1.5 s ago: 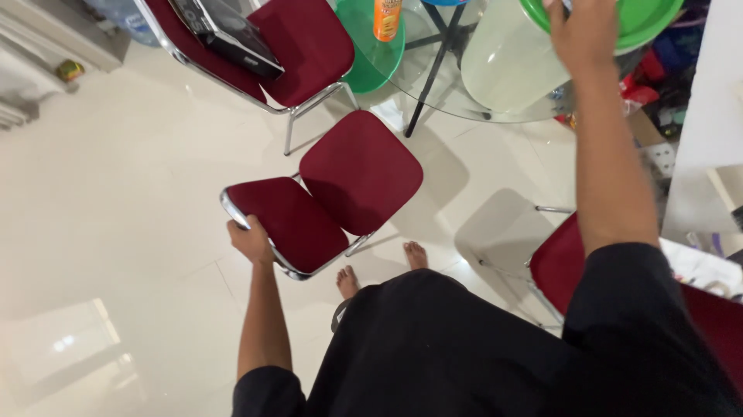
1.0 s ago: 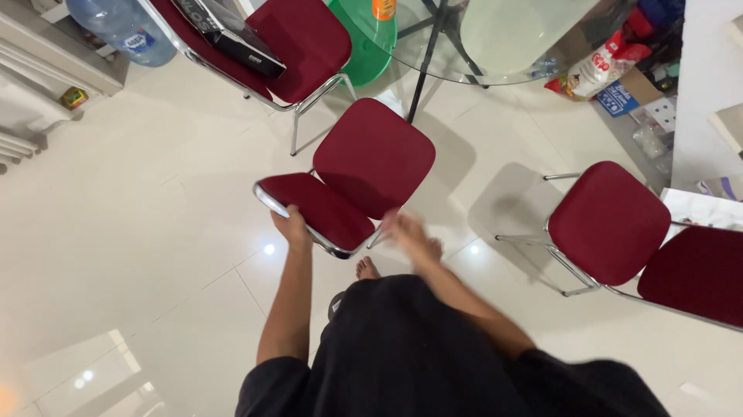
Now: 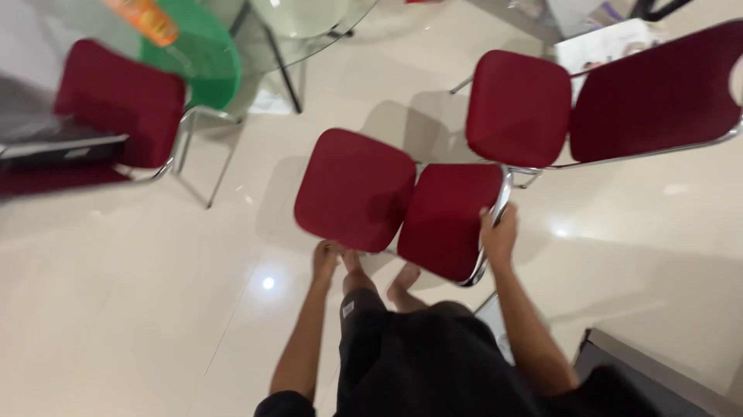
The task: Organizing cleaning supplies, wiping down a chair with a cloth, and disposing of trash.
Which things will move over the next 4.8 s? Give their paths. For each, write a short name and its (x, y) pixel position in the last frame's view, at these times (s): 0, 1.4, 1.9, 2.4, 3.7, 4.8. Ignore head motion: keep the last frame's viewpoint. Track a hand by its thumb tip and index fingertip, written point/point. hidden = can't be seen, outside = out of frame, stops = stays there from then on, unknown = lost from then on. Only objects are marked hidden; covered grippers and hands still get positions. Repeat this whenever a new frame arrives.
red padded chair with chrome frame: (401, 208) (425, 160) (617, 112) outside (657, 24) (657, 24)
left hand: (335, 241)/(336, 240) (316, 198)/(302, 192) (455, 116)/(432, 105) (570, 78)/(533, 83) (483, 99)/(481, 93) outside
right hand: (485, 209)/(499, 206) (600, 157)/(629, 135) unknown

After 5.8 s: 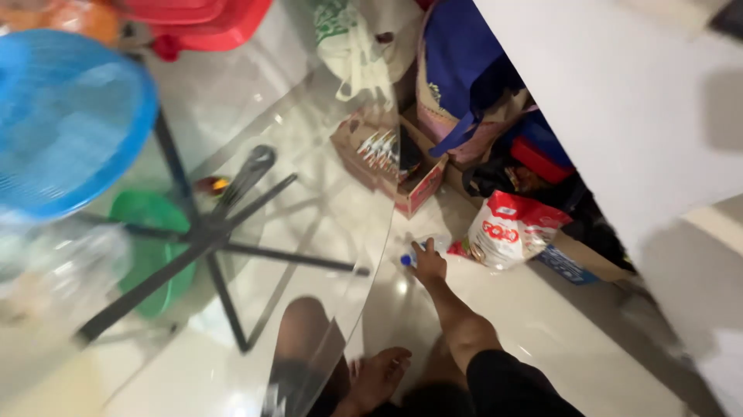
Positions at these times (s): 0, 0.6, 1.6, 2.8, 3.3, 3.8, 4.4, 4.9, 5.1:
small clear plastic bottle with blue label: (427, 248) outside hidden hidden hidden hidden hidden hidden hidden
blue bottle cap: (406, 261) outside hidden hidden hidden hidden hidden hidden hidden
left hand: (405, 363)/(409, 355) outside unknown
right hand: (408, 268)/(413, 241) outside unknown

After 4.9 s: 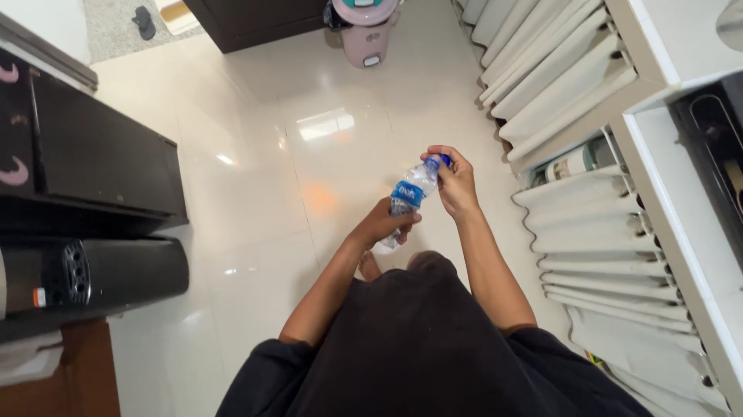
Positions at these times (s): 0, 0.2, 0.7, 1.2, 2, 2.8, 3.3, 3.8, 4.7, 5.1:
small clear plastic bottle with blue label: (409, 199) (403, 153) outside outside outside outside hidden hidden hidden hidden
blue bottle cap: (445, 160) (422, 117) outside outside outside outside hidden hidden hidden hidden
left hand: (420, 221)/(413, 220) (412, 173)/(406, 176) (406, 5)/(412, 11) outside outside outside outside (439, 14)/(436, 26) outside outside
right hand: (435, 159)/(431, 154) (431, 109)/(414, 109) outside outside outside outside outside (475, 45)/(480, 48) outside outside

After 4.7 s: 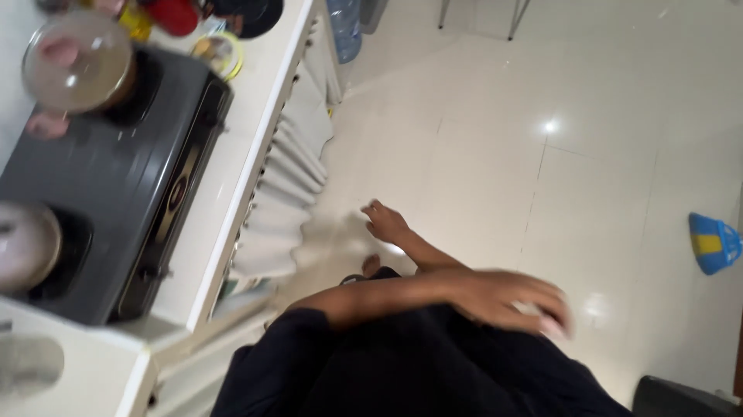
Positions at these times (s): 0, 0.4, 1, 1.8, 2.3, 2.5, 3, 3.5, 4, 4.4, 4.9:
red padded chair with chrome frame: hidden hidden outside (569, 27) (602, 27) (615, 18) outside outside stops
black Panlos toy gun box: hidden hidden outside outside (635, 7) (647, 3) outside outside outside outside outside
left hand: (550, 332)/(563, 336) outside (673, 18)/(669, 19) (545, 80)/(524, 95) (573, 120)/(568, 124) (594, 116)/(590, 123) (604, 97)/(604, 111) (574, 95)/(561, 104) (595, 72)/(581, 78) (594, 71)/(582, 76) (584, 75)/(555, 96)
right hand: (369, 224)/(363, 210) (451, 151)/(443, 147) (580, 57)/(571, 56) (596, 75)/(590, 76) (588, 90)/(565, 77) (590, 90)/(580, 84) (583, 87)/(575, 83) (607, 77)/(587, 67) (605, 63)/(591, 61) (611, 69)/(603, 70) (600, 80)/(589, 82)

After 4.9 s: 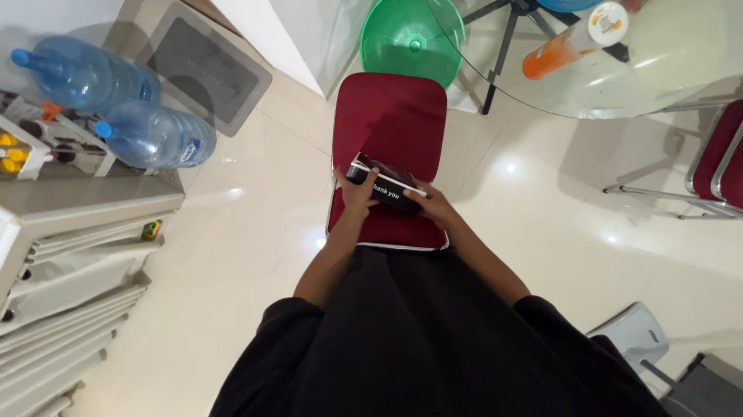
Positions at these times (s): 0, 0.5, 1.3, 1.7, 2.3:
red padded chair with chrome frame: (389, 153) (389, 153) (381, 181) (372, 150) (442, 220)
black Panlos toy gun box: (387, 185) (373, 160) (374, 128) stops
left hand: (381, 171)/(342, 163) (349, 169)/(320, 151) (339, 207)/(324, 198) (325, 187)/(328, 190) (432, 300)/(421, 285)
right hand: (407, 191)/(416, 179) (383, 218)/(391, 198) (415, 243)/(414, 243) (406, 205)/(409, 202) (499, 288)/(539, 288)

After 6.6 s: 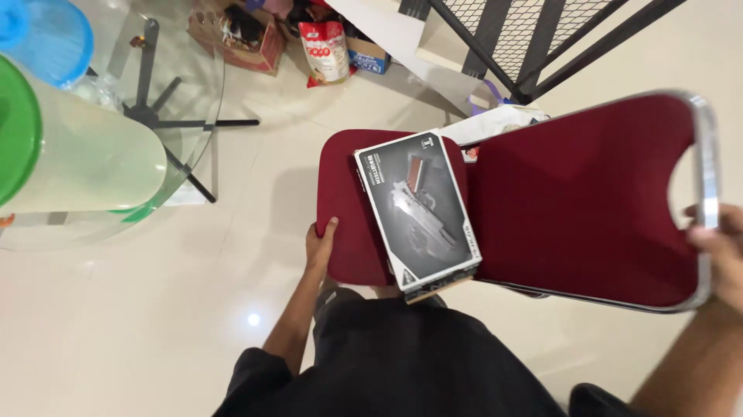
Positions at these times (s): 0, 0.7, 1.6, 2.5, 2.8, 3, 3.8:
black Panlos toy gun box: (417, 212) (417, 212) (347, 209) outside outside outside (63, 163)
large translucent container with green lid: (58, 139) (58, 139) (58, 139) (58, 139) (58, 139) (58, 139) (269, 123)
left hand: (335, 217)/(330, 221) (355, 213)/(335, 208) (286, 229)/(279, 219) outside outside outside outside/(20, 157)

